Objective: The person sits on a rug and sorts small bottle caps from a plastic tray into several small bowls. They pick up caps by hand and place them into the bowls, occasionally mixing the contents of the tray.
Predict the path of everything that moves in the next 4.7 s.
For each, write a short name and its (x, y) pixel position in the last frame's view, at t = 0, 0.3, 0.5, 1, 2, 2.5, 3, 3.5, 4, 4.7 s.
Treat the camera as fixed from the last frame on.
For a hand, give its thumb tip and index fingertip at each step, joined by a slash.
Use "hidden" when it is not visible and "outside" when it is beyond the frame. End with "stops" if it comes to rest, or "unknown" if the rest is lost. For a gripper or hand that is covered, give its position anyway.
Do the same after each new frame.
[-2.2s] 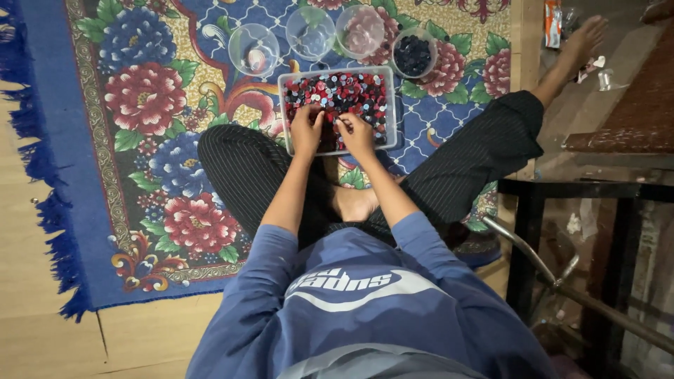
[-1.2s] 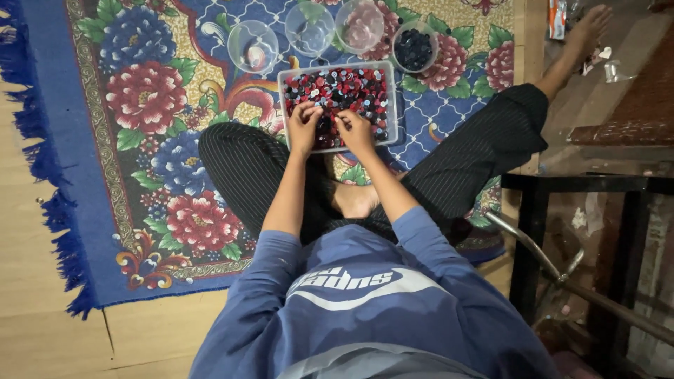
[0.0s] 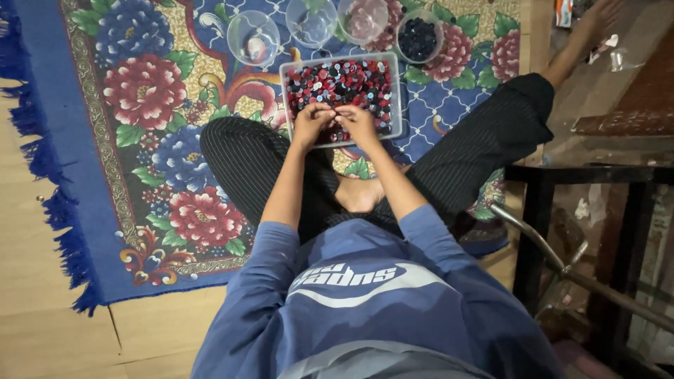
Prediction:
small dark cap: hidden hidden hidden hidden hidden hidden (350, 110) (350, 112) (361, 102) hidden
left hand: (334, 114)/(330, 106) (331, 111)/(328, 102) (330, 111)/(328, 101) (332, 112)/(328, 104) (322, 101)/(324, 103) (322, 108)/(324, 108) (344, 120)/(344, 112) (346, 116)/(345, 113) (344, 110)/(338, 105) (342, 107)/(336, 105)
right hand: (336, 116)/(335, 105) (343, 114)/(339, 103) (342, 113)/(339, 102) (336, 117)/(338, 105) (397, 67)/(399, 60) (353, 119)/(350, 107) (355, 114)/(350, 112) (353, 115)/(348, 112) (362, 111)/(359, 98) (375, 83)/(377, 66)

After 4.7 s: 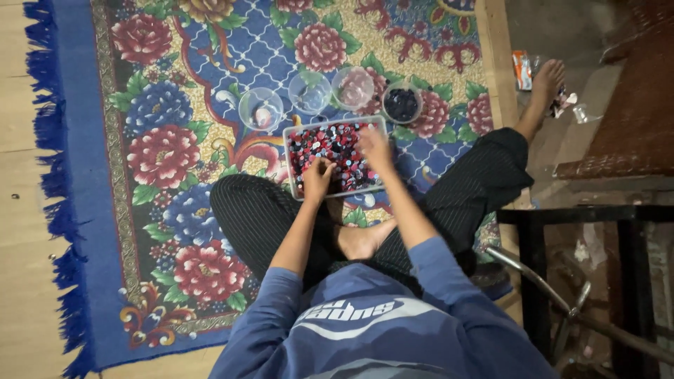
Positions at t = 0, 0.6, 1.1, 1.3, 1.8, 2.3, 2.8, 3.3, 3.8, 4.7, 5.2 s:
small dark cap: hidden (337, 166) (349, 157) (361, 130) hidden hidden hidden hidden hidden hidden hidden
small dark cap: hidden hidden hidden hidden hidden hidden hidden (328, 167) (333, 169) (397, 102) hidden
left hand: (335, 165)/(329, 163) (334, 162)/(330, 159) (324, 171)/(320, 160) (322, 167)/(319, 162) (321, 164)/(318, 163) (328, 177)/(327, 166) (321, 168)/(325, 160) (327, 171)/(329, 163) (331, 174)/(332, 166) (322, 166)/(327, 164) (331, 170)/(330, 166)
right hand: (362, 143)/(363, 129) (339, 166)/(337, 161) (350, 156)/(349, 153) (363, 129)/(360, 133) (337, 154)/(342, 143) (338, 172)/(337, 165) (340, 164)/(338, 160) (330, 171)/(330, 164) (333, 171)/(332, 167) (392, 107)/(403, 95) (330, 170)/(329, 165)

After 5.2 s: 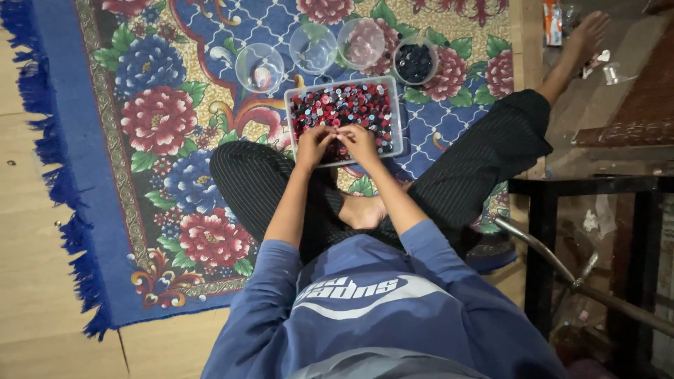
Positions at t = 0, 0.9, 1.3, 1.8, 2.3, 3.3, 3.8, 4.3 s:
small dark cap: (337, 133) (353, 123) hidden hidden hidden hidden hidden hidden
left hand: (338, 135)/(337, 131) (335, 142)/(334, 134) (333, 133)/(330, 130) (326, 130)/(306, 105) (328, 139)/(322, 132) (344, 137)/(346, 126) (340, 130)/(335, 122) (340, 127)/(342, 122)
right hand: (336, 135)/(336, 129) (354, 124)/(355, 119) (396, 88)/(398, 84) (331, 124)/(341, 99) (338, 141)/(334, 133) (360, 120)/(361, 105) (362, 122)/(361, 109) (340, 132)/(342, 120)

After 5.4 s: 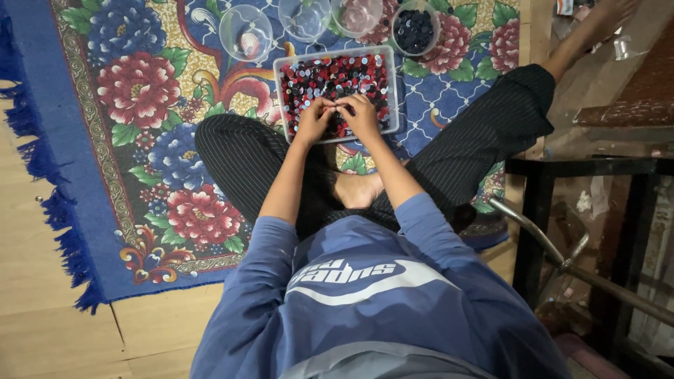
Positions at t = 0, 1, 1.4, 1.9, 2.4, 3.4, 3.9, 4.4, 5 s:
right hand: (337, 107)/(336, 102) (344, 100)/(345, 98) (346, 94)/(349, 92) (349, 97)/(349, 95) (348, 97)/(350, 95) (343, 100)/(343, 98) (337, 112)/(336, 106) (345, 99)/(347, 93) (362, 84)/(379, 53)

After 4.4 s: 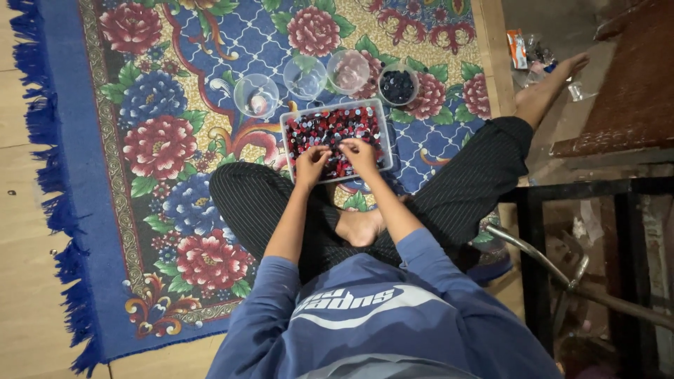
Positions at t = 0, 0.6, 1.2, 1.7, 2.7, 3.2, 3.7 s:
left hand: (331, 153)/(329, 147) (327, 152)/(323, 144) (327, 156)/(327, 154) (327, 153)/(327, 149) (318, 148)/(318, 145) stops
right hand: (340, 145)/(342, 140) (354, 131)/(366, 106) (338, 152)/(337, 149) (341, 149)/(341, 140) (340, 143)/(339, 134) (333, 144)/(329, 134) (331, 143)/(330, 140)

